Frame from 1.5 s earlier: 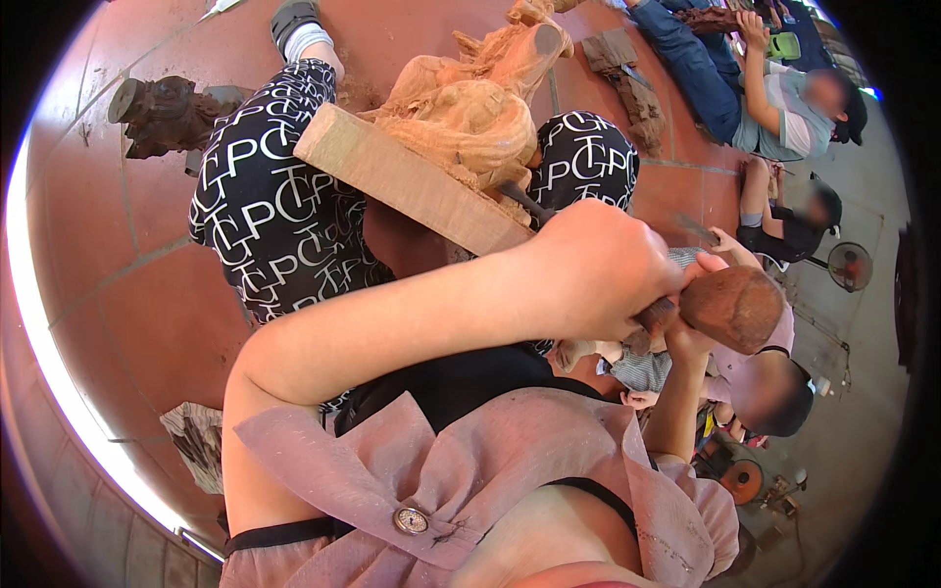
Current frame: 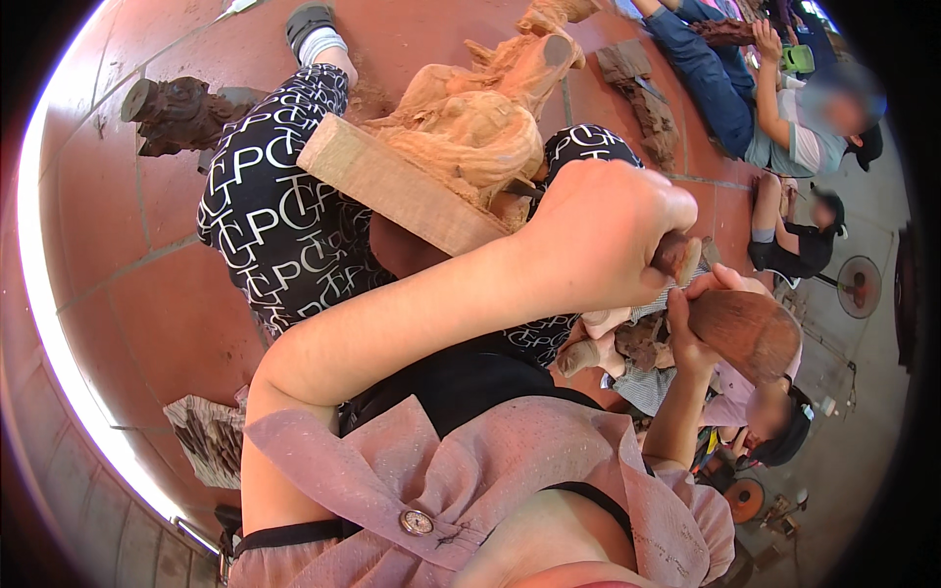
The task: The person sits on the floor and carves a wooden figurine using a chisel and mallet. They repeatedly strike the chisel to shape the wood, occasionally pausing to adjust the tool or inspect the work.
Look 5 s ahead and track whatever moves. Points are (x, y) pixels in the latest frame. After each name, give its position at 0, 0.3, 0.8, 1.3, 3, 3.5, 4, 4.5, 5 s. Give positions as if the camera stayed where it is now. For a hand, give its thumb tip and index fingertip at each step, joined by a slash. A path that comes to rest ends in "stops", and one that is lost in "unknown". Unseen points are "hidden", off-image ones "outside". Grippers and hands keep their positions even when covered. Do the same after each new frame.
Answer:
dark-handled chisel: (617, 231) (609, 237) (625, 255) (546, 133) (533, 192) (596, 106) (644, 186) (529, 126) (672, 181)
wooden mallet: (740, 332) (714, 287) (677, 274) (601, 245) (581, 254) (582, 241) (580, 243) (577, 239) (574, 237)
left hand: (646, 265)/(650, 245) (638, 275)/(637, 255) (649, 237)/(643, 241) (609, 114)/(574, 146) (575, 165)/(551, 192) (650, 60)/(649, 38) (660, 207)/(677, 180) (588, 38)/(561, 35) (715, 150)/(693, 144)
right hand: (670, 290)/(719, 262) (668, 279)/(705, 245) (615, 297)/(644, 256) (564, 298)/(581, 256) stops

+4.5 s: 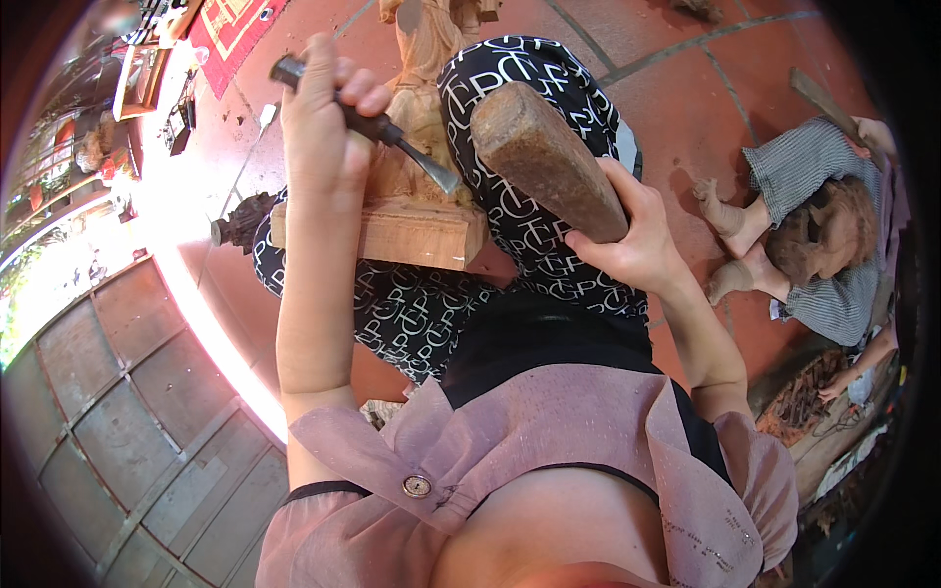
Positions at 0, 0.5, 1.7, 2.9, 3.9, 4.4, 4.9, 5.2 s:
dark-handled chisel: (368, 123) (349, 110) (359, 118) (353, 136) (335, 137) (323, 149) (376, 115) (358, 110)
wooden mallet: (548, 162) (544, 161) (540, 155) (548, 161) (565, 160) (569, 155) stops
left hand: (318, 43)/(321, 53) (338, 40)/(380, 31) (322, 33)/(326, 69) (299, 49)/(306, 94) (293, 63)/(308, 112) (260, 85)/(275, 125) (355, 24)/(347, 60) (289, 37)/(302, 70)

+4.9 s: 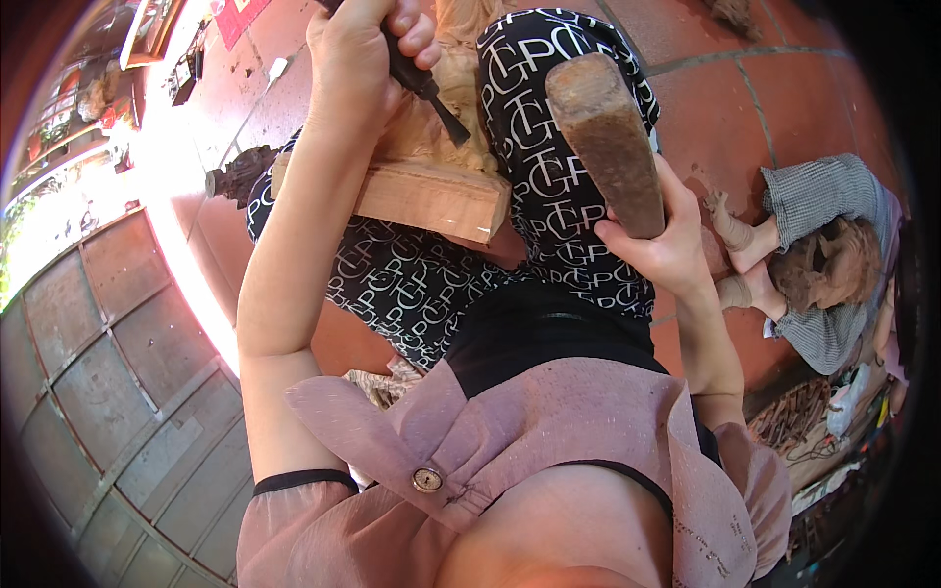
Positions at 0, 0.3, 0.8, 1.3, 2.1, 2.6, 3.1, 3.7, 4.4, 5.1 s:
dark-handled chisel: (404, 69) (385, 61) (403, 75) (355, 81) (335, 129) (321, 152) (298, 128) (423, 4) (375, 67) (445, 80)
wooden mallet: (607, 143) (606, 139) (606, 144) (614, 143) (623, 144) (630, 144) (622, 147) (631, 151) (625, 143) outside
left hand: outside/(382, 6) outside/(329, 10) outside/(386, 15) outside/(310, 35) (253, 67)/(287, 107) (273, 101)/(303, 134) (240, 67)/(254, 104) outside/(473, 25) outside outside/(481, 3)
right hand: (602, 226)/(610, 165) (601, 227)/(609, 165) (603, 228)/(609, 166) (604, 228)/(612, 167) (606, 229)/(612, 170) (607, 231)/(611, 172) (605, 229)/(612, 170) (608, 233)/(613, 174) (607, 237)/(609, 170) (642, 31)/outside

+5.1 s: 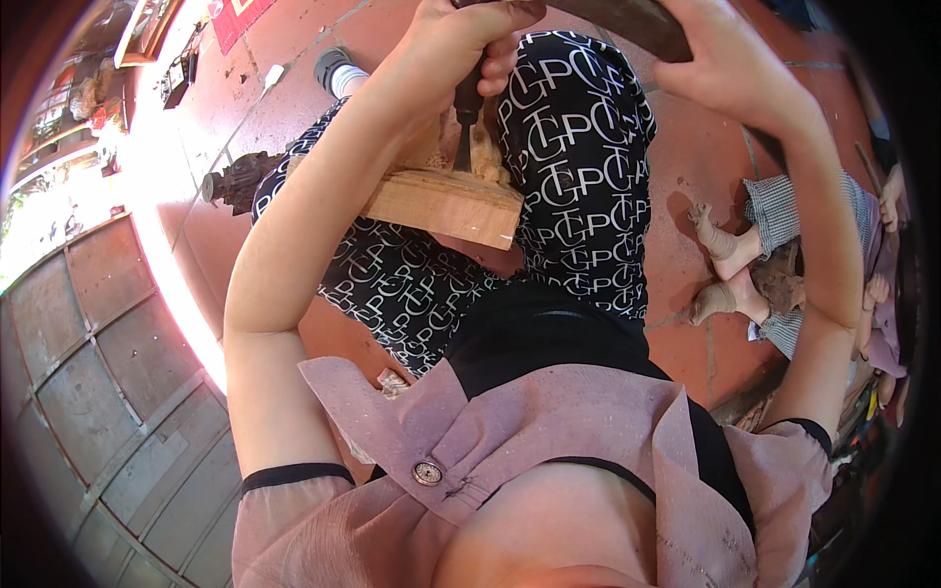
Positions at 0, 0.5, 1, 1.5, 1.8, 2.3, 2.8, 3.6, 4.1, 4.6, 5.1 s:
dark-handled chisel: (468, 91) (403, 86) (417, 73) (445, 91) (452, 86) (383, 78) (438, 89) (388, 73) (472, 86) (425, 82) (383, 142)
wooden mallet: (625, 21) (692, 60) (654, 68) (656, 1) (653, 8) (659, 6) outside (620, 94) stops
left hand: (538, 7)/(508, 20) outside/(378, 3) outside/(417, 11) (501, 1)/(473, 19) (500, 4)/(478, 21) outside/(370, 20) (486, 4)/(457, 22) outside/(368, 28) outside/(509, 25) outside/(411, 32) (275, 79)/(339, 118)
right hand: (652, 57)/outside (678, 92)/(654, 21) (657, 121)/(633, 37) (648, 13)/outside (662, 35)/outside (659, 26)/outside (638, 16)/outside (612, 179)/(605, 87) (611, 177)/(607, 89) stops

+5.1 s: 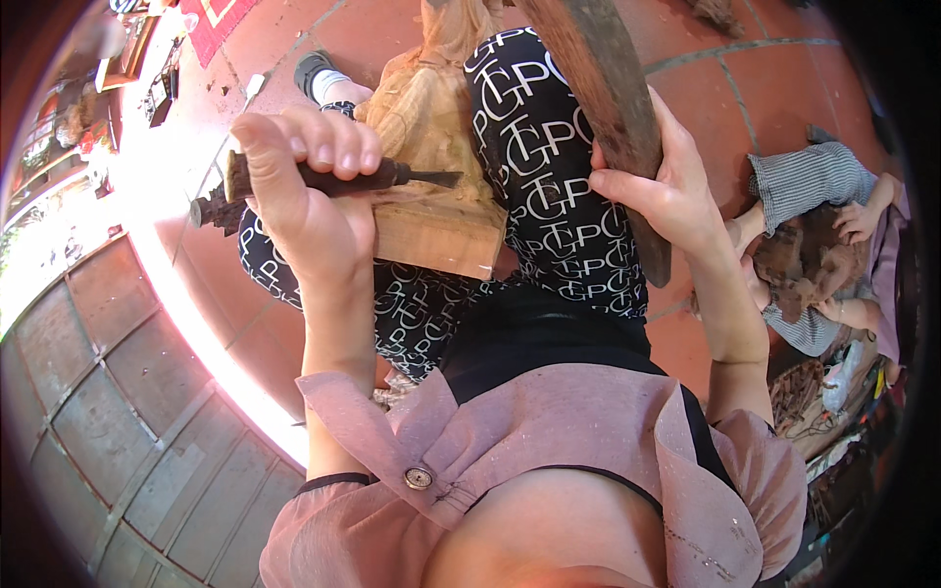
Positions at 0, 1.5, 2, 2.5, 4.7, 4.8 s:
dark-handled chisel: (346, 176) (310, 164) (289, 179) (389, 153) (394, 117) (380, 121)
wooden mallet: (606, 91) hidden hidden hidden outside outside
light carved wooden figurine: (429, 140) hidden hidden hidden (500, 131) (498, 135)
left hand: (222, 129)/(298, 155) (168, 185)/(226, 151) (155, 204)/(203, 178) (165, 158)/(301, 97) outside/(314, 10) outside/(291, 8)

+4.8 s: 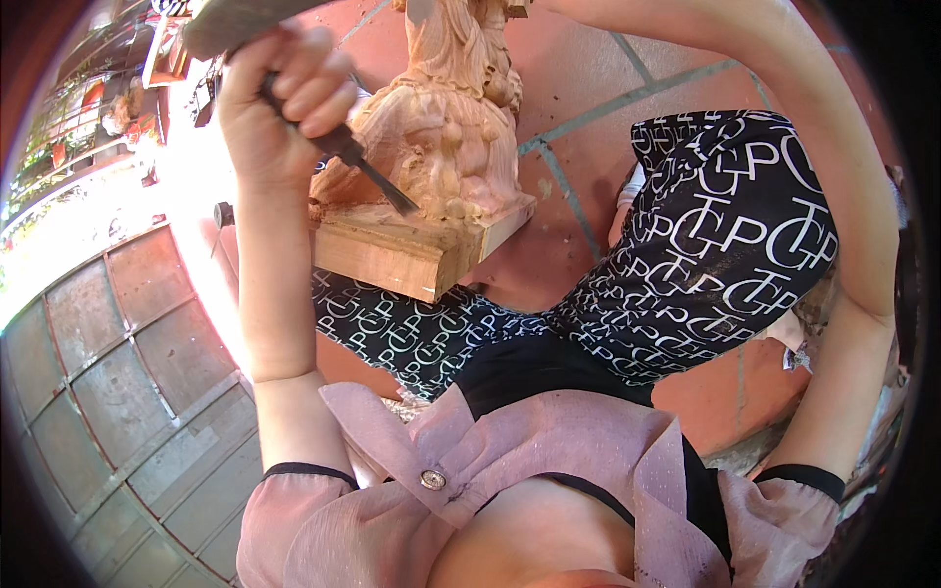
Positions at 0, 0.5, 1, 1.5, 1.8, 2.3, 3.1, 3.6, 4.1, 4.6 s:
dark-handled chisel: (335, 140) (304, 116) (365, 98) (349, 108) (328, 79) (327, 88) (365, 40) (343, 73) (344, 63) (407, 44)
wooden mallet: (247, 18) outside outside outside outside outside (747, 91) (754, 104) (750, 104) (762, 112)
light carved wooden figurine: (434, 147) (446, 142) (452, 140) (436, 152) (434, 144) stops
left hand: (266, 6)/(264, 55) (199, 47)/(259, 54) (346, 3)/(369, 40) (285, 6)/(310, 32) (231, 19)/(269, 38) (263, 12)/(288, 58) outside outside/(307, 0) (359, 51)/(358, 33) (425, 55)/(410, 19)
right hand: outside outside outside (627, 1)/outside (628, 1)/outside (634, 7)/outside outside (624, 3)/outside (621, 1)/outside (653, 8)/outside

